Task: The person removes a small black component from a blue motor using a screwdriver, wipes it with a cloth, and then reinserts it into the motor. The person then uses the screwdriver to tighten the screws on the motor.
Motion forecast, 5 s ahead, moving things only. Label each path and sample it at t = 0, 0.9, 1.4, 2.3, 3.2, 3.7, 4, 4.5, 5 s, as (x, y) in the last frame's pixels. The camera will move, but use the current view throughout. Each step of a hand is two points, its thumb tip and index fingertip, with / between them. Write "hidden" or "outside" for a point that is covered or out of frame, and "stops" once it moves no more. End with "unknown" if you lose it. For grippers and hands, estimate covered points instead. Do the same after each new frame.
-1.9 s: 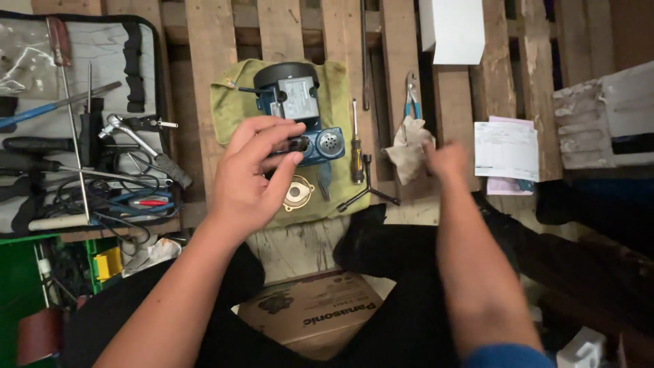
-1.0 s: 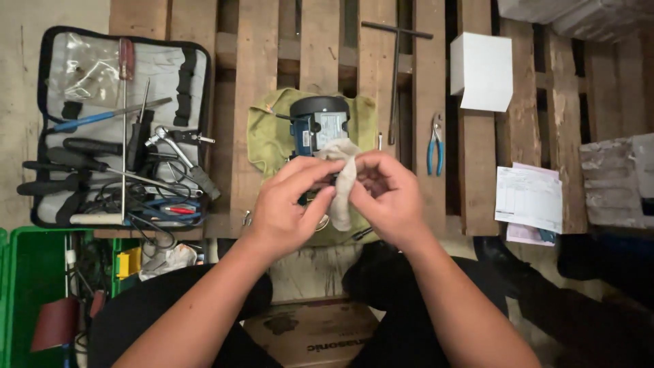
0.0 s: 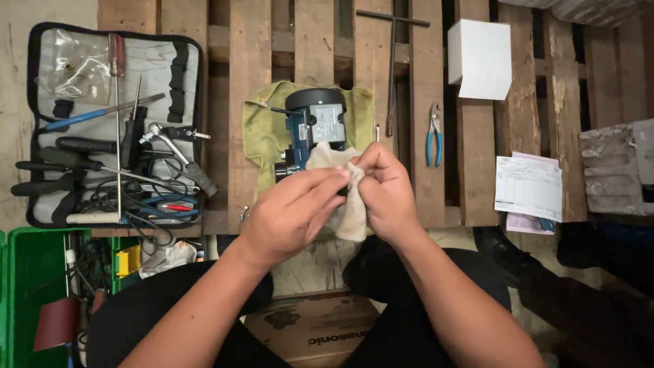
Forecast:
small black motor component: (342, 189) (339, 179) (331, 176) (334, 183) (332, 178) (334, 189) (337, 189) (332, 173) (333, 183)
left hand: (339, 195)/(347, 176) (334, 191)/(338, 167) (330, 186)/(335, 164) (333, 188)/(341, 172) (331, 192)/(331, 167) (336, 194)/(337, 176) (338, 193)/(343, 178) (328, 183)/(326, 158) (335, 188)/(338, 172)
right hand: (358, 176)/(362, 175) (357, 189)/(364, 183) (348, 176)/(344, 167) (341, 180)/(339, 169) (346, 186)/(345, 177) (351, 182)/(347, 173) (351, 185)/(350, 176) (362, 174)/(361, 157) (344, 183)/(343, 166)

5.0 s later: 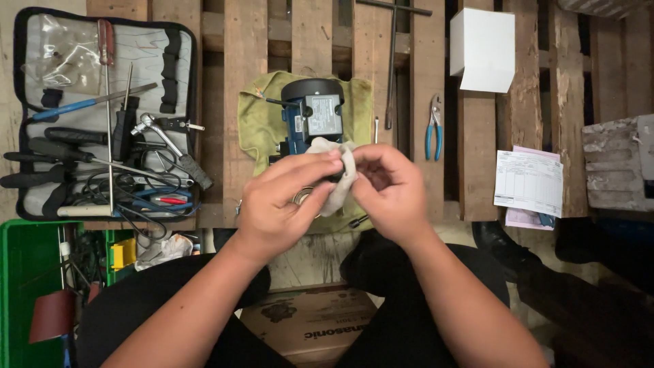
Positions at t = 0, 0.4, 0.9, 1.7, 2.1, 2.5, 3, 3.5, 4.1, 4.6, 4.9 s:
off-white wiping cloth: (342, 177) (346, 172) (345, 164) (357, 171) (346, 166) (342, 165) (338, 176) (348, 185) (347, 179) (364, 171) (338, 176)
left hand: (336, 181)/(340, 164) (336, 183)/(335, 150) (338, 184)/(341, 168) (339, 186)/(341, 169) (336, 188)/(349, 180) (334, 189)/(337, 165) (320, 184)/(326, 169) (338, 194)/(342, 167) (340, 196)/(343, 168) (335, 188)/(335, 157) (332, 186)/(335, 159)
right hand: (346, 176)/(345, 159) (346, 173)/(348, 170) (346, 173)/(350, 167) (373, 166)/(368, 159) (353, 183)/(351, 168) (342, 184)/(345, 169) (336, 187)/(341, 170) (352, 178)/(353, 177) (357, 182)/(359, 181) (379, 166)/(378, 166) (344, 187)/(341, 168)

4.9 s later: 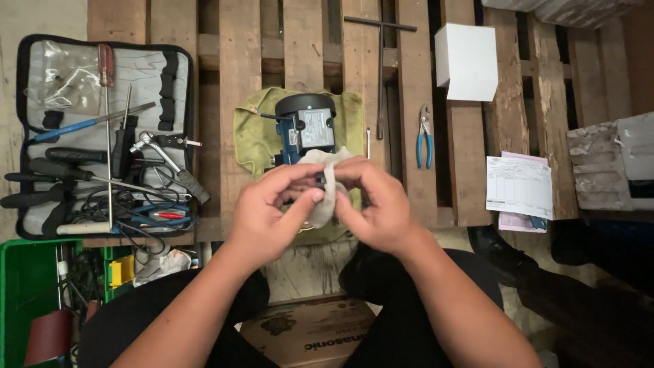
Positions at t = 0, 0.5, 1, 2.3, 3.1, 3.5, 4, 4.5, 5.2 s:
off-white wiping cloth: (327, 184) (332, 189) (339, 187) (334, 189) (328, 180) (329, 175) (353, 178) (334, 185) (332, 186)
small black motor component: (321, 181) (321, 186) (325, 188) (321, 188) (328, 196) (320, 188) stops
left hand: (321, 194)/(323, 168) (323, 200)/(325, 176) (321, 200)/(328, 174) (320, 202)/(323, 169) (323, 201)/(331, 180) (320, 203)/(318, 173) (326, 202)/(326, 178) (322, 198)/(328, 179) (323, 208)/(326, 174)
right hand: (333, 195)/(329, 176) (332, 192)/(323, 200) (340, 183)/(327, 200) (339, 187)/(328, 193) (344, 179)/(333, 200) (335, 183)/(327, 190) (383, 155)/(360, 180) (344, 182)/(330, 185) (343, 180)/(346, 204)

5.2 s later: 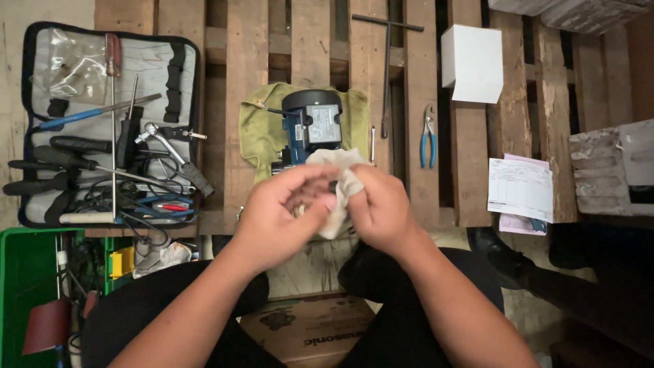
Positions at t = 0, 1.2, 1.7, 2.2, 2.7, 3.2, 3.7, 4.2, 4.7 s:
off-white wiping cloth: (342, 184) (346, 182) (372, 184) (343, 179) (341, 178) (343, 177) (342, 176) (358, 167) (340, 177)
small black motor component: (333, 187) (331, 191) (326, 175) (333, 189) (335, 192) (335, 193) (335, 194) (325, 175) (330, 190)
left hand: (332, 205)/(336, 173) (331, 206)/(332, 181) (330, 195)/(325, 156) (327, 193)/(340, 176) (336, 210)/(341, 188) (333, 208)/(339, 180) (333, 206)/(337, 178) (323, 190)/(323, 158) (327, 196)/(336, 171)
right hand: (354, 179)/(355, 202) (361, 183)/(343, 187) (413, 179)/(369, 163) (355, 172)/(336, 185) (352, 178)/(355, 200) (357, 176)/(355, 202) (353, 175)/(347, 200) (380, 161)/(363, 164) (348, 182)/(343, 195)

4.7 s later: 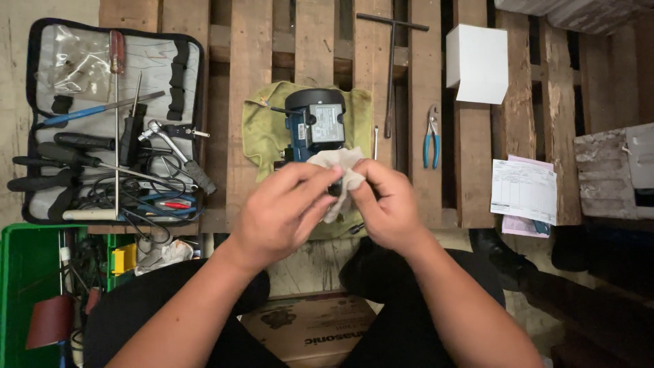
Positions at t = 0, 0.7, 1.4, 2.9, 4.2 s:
off-white wiping cloth: (343, 176) (342, 175) (357, 174) (344, 175) (344, 182)
left hand: (330, 194)/(340, 170) (333, 203)/(342, 180) (329, 193)/(326, 160) (337, 198)/(343, 170) (337, 198)/(341, 178)
right hand: (352, 181)/(346, 193) (359, 181)/(346, 204) (375, 176)/(363, 164) (358, 176)/(353, 186) (356, 178)/(348, 185)

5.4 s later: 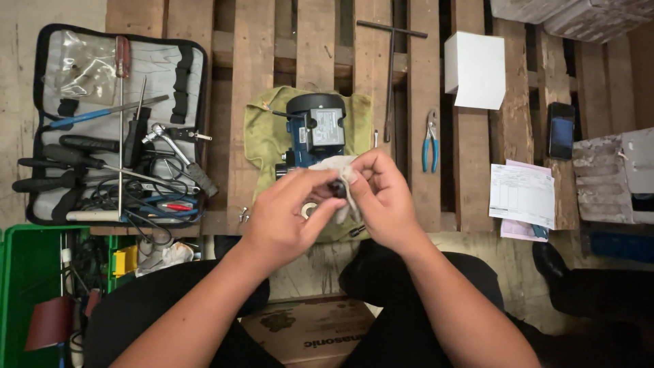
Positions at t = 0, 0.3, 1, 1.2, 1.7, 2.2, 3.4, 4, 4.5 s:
off-white wiping cloth: (344, 180) (339, 187) (345, 183) (340, 191) (338, 193) (337, 188) (346, 180) (348, 183) (349, 176)
small black motor component: (337, 188) (334, 187) (339, 188) (337, 194) (334, 199) (329, 190) (337, 187) (338, 202) (331, 197)
left hand: (339, 201)/(338, 171) (333, 199)/(336, 184) (334, 198)/(335, 177) (329, 196)/(336, 190) (326, 194)/(333, 197) (328, 199)/(335, 191) (334, 199)/(335, 172) (341, 213)/(339, 185) (335, 213)/(330, 183)
right hand: (351, 174)/(347, 170) (348, 182)/(348, 182) (351, 182)/(350, 179) (349, 190)/(351, 187) (343, 196)/(345, 194) (343, 196)/(345, 192) (351, 191)/(353, 167) (360, 183)/(352, 174) (378, 170)/(370, 175)

